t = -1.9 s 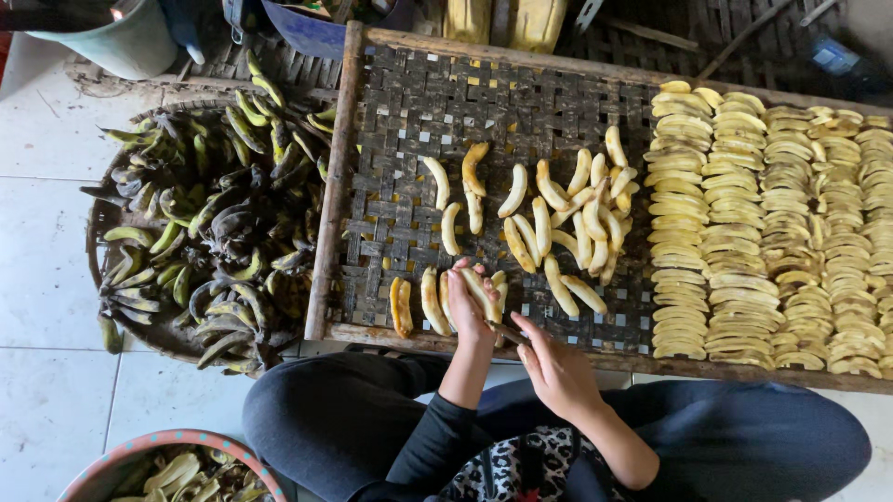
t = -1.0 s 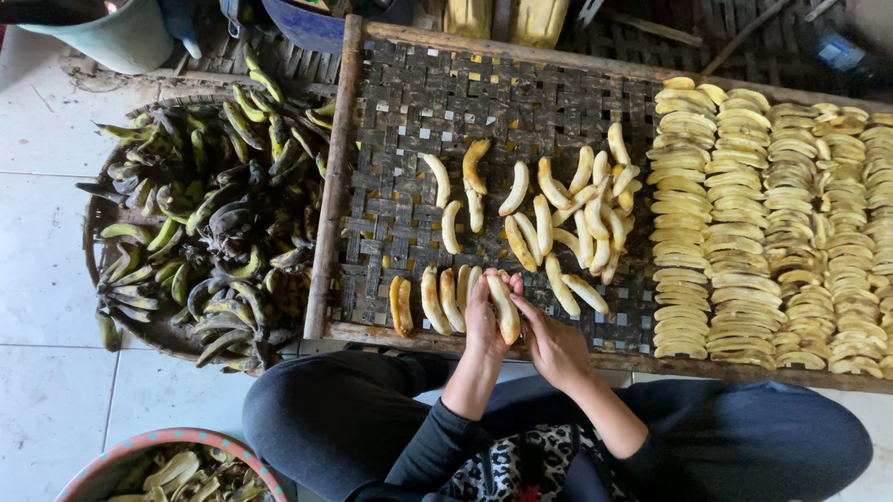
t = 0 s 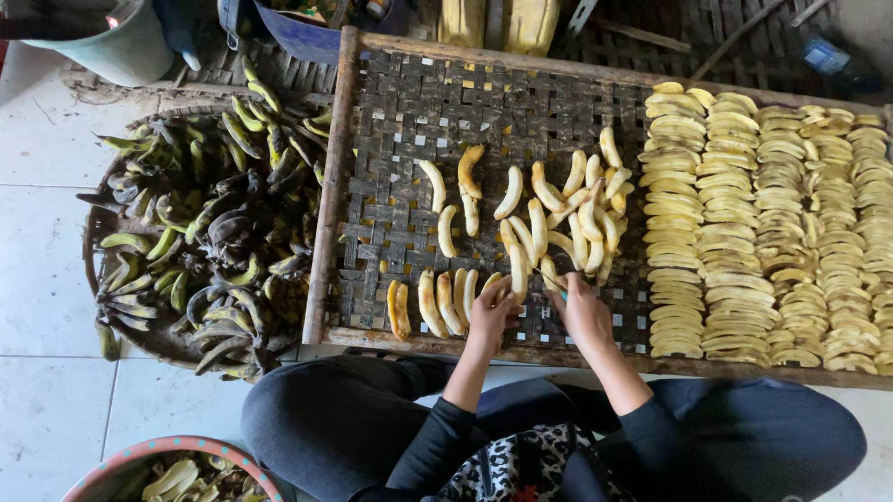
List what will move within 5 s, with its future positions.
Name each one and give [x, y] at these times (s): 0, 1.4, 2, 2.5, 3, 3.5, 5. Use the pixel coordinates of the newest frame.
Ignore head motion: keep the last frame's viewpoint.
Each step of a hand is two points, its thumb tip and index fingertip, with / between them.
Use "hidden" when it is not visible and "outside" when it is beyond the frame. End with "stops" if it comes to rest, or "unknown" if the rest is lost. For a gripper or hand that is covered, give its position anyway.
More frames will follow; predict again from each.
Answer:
knife with turquoise handle: [558, 286] hidden hidden hidden hidden [573, 287] [508, 340]
peeled banana: [551, 273] [491, 314] [497, 319] [508, 328] [510, 323] [497, 313] hidden
peeled banana: [580, 293] [580, 293] [580, 293] [580, 293] [580, 293] [569, 286] [488, 309]
left hand: [513, 293]/[511, 277] [455, 280]/[475, 271] [467, 275]/[477, 278] [488, 283]/[496, 288] [498, 286]/[513, 282] [488, 279]/[483, 264] [460, 277]/[472, 279]
right hand: [550, 286]/[567, 276] [530, 366]/[520, 332] [524, 356]/[513, 327] [529, 335]/[517, 303] [528, 312]/[519, 289] [592, 299]/[589, 280] [517, 348]/[507, 317]

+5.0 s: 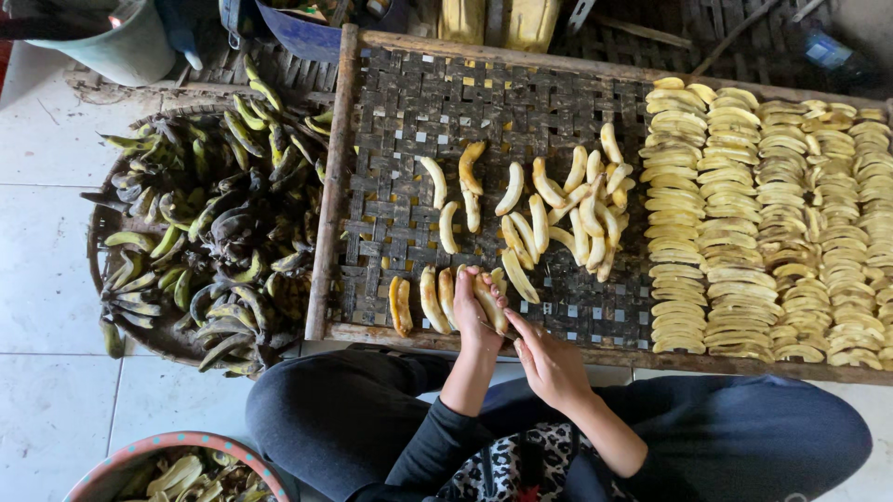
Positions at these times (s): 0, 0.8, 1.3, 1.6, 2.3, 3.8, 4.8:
knife with turquoise handle: [511, 335] [533, 266] [544, 230] [552, 225] [542, 303] hidden [532, 233]
peeled banana: [490, 304] [510, 317] [497, 302] [501, 307] hidden hidden hidden
peeled banana: [539, 223] [539, 223] [539, 223] [539, 220] [507, 279] [506, 312] [506, 295]
left hand: [461, 273]/[474, 275] [489, 290]/[507, 280] [496, 274]/[491, 260] [499, 279]/[486, 265] [477, 265]/[478, 249] [483, 281]/[497, 281] [492, 274]/[491, 261]
right hand: [519, 342]/[509, 311] [529, 308]/[517, 279] [529, 223]/[552, 198] [532, 222]/[553, 212] [519, 305]/[527, 286] [518, 321]/[513, 291] [516, 239]/[536, 231]

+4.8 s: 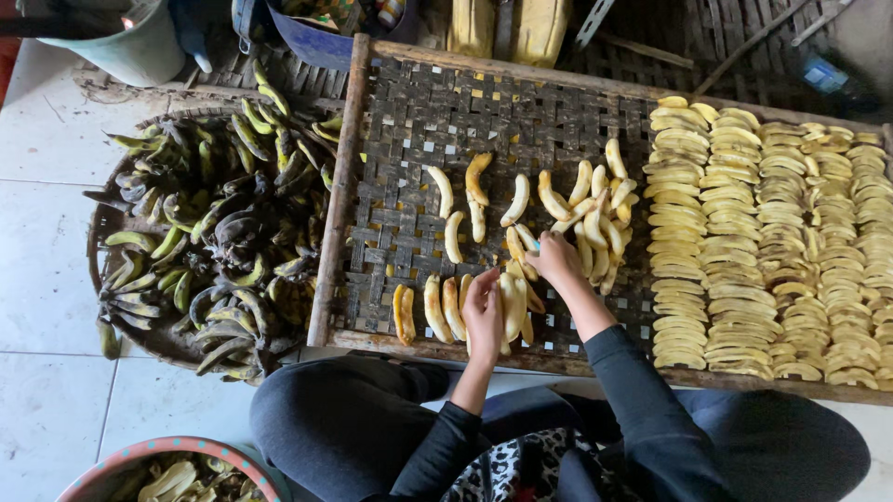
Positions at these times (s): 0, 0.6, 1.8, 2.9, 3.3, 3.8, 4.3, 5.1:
knife with turquoise handle: [536, 245] [553, 247] [511, 348] hidden hidden [522, 240] [529, 288] [509, 340]
peeled banana: [527, 238] [538, 249] [487, 309] [507, 320] [503, 320] [506, 300] hidden hidden
peeled banana with orange patches: [516, 250] [516, 250] [516, 250] [516, 250] [516, 250] [516, 247] [498, 295] [486, 304]
left hand: [496, 285]/[496, 272] [491, 278]/[494, 271] [463, 277]/[476, 272] [492, 290]/[504, 291] [490, 292]/[509, 283] [503, 283]/[496, 266] [471, 271]/[492, 251] [462, 274]/[474, 271]
right hand: [520, 251]/[540, 244] [526, 258]/[541, 264] [518, 359]/[510, 329] [524, 332]/[515, 302] [521, 303]/[519, 281] [502, 245]/[526, 238] [516, 280]/[509, 281] [513, 348]/[504, 318]

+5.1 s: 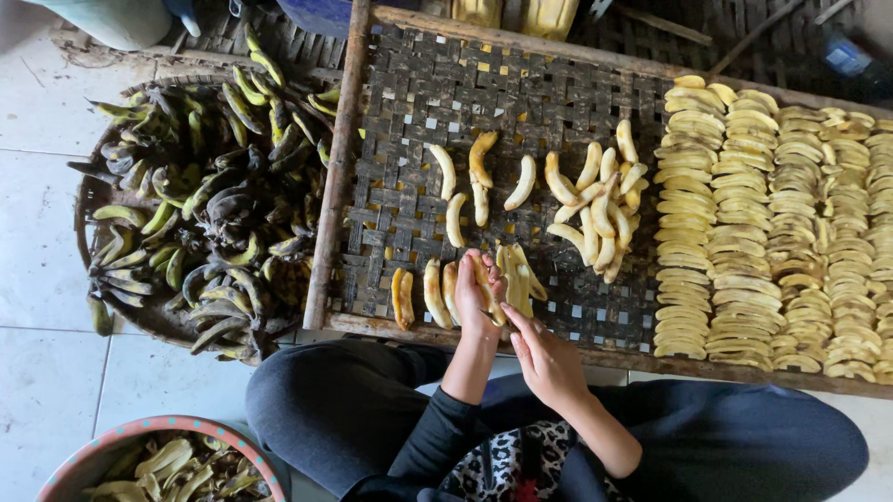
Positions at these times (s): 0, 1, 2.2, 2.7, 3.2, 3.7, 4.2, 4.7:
knife with turquoise handle: [511, 328] hidden [548, 274] [516, 337] [515, 337] hidden hidden hidden
peeled banana with orange patches: [487, 290] [512, 306] hidden hidden hidden hidden hidden hidden
curved peeled banana: [569, 234] [569, 234] [524, 268] [486, 289] [479, 292] [502, 304] [515, 316] [512, 301]
left hand: [463, 257]/[475, 255] [497, 280]/[513, 271] [494, 254]/[505, 237] [451, 261]/[472, 254] [450, 263]/[467, 270] [471, 268]/[485, 276] [503, 279]/[512, 287] [497, 272]/[522, 262]
right hand: [514, 336]/[506, 305] [525, 301]/[526, 275] [530, 279]/[536, 281] [523, 348]/[517, 317] [521, 345]/[518, 318] [524, 335]/[519, 307] [532, 321]/[525, 291] [540, 287]/[542, 265]

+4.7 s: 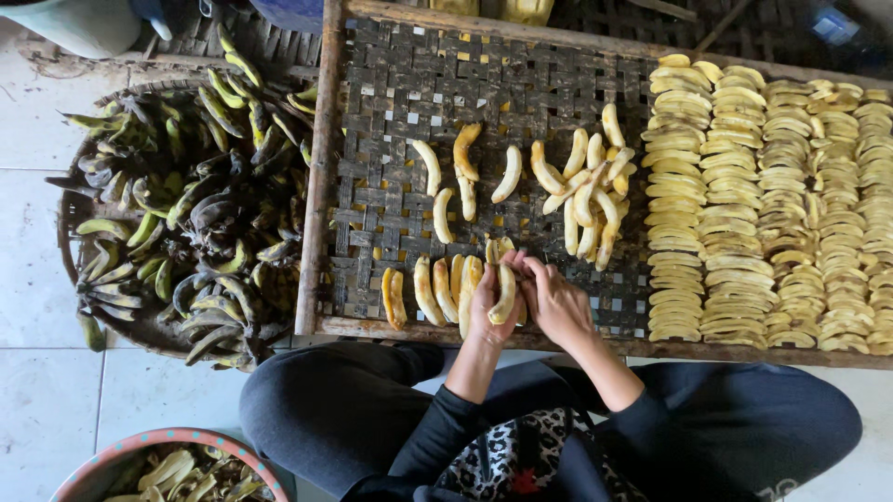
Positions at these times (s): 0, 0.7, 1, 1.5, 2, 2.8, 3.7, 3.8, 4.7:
knife with turquoise handle: hidden [627, 263] [548, 316] [510, 334] hidden hidden [626, 237] [601, 267] [516, 331]
curved peeled banana: [505, 293] [470, 245] stops
peeled banana with orange patches: [606, 248] [615, 247] [523, 300] [484, 291] [497, 300] [510, 300] hidden hidden hidden
peeled banana: [608, 209] [608, 209] [608, 209] [608, 209] [608, 209] [608, 209] [602, 227] [572, 259] [485, 297]
left hand: [488, 264]/[513, 253] [500, 259]/[491, 240] [495, 260]/[517, 242] [447, 258]/[468, 254] [465, 263]/[482, 264] [493, 267]/[515, 258] [517, 256]/[516, 242] [519, 257]/[519, 239] [452, 263]/[469, 256]
right hand: [532, 278]/[533, 255] [600, 247]/[606, 256] [539, 296]/[527, 315] [517, 343]/[510, 311] [520, 327]/[514, 295] [532, 288]/[529, 261] [594, 227]/[608, 251] [572, 263]/[578, 277] [519, 341]/[516, 311]

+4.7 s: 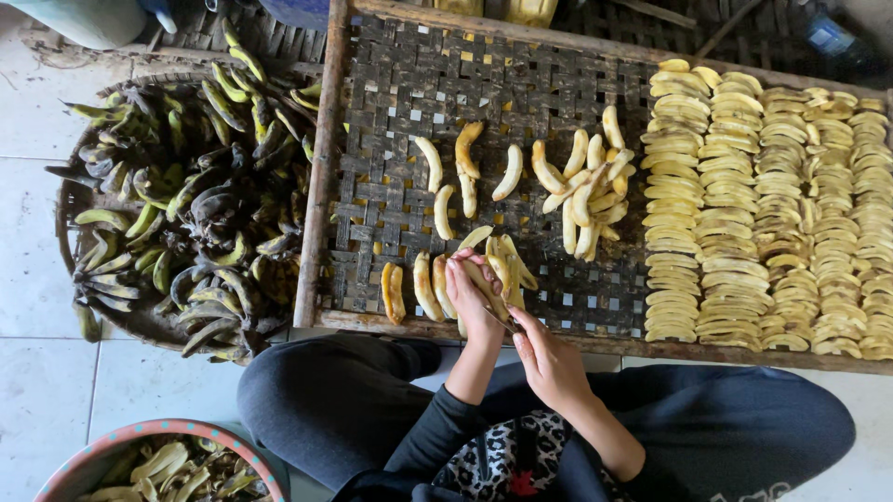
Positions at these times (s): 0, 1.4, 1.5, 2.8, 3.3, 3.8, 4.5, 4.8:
knife with turquoise handle: [513, 328] [478, 247] [478, 242] [485, 279] [485, 280] [517, 257] [554, 230] [568, 219]
peeled banana: [484, 290] [433, 283] [430, 279] hidden hidden hidden hidden hidden
curved peeled banana: [441, 212] [441, 212] [441, 212] [459, 236] [469, 242] [497, 252] [498, 282] [485, 284]
left hand: [452, 259]/[468, 253] [416, 253]/[434, 245] [409, 246]/[428, 239] [428, 199]/[452, 201] [446, 205]/[462, 208] [483, 216]/[494, 219] [491, 252]/[511, 247] [489, 269]/[501, 255]
right hand: [517, 338]/[514, 308] [456, 253]/[455, 217] [451, 242]/[452, 205] [490, 291]/[487, 258] [492, 291]/[492, 262] [513, 283]/[515, 252] [522, 274]/[525, 250] [556, 219]/[581, 205]

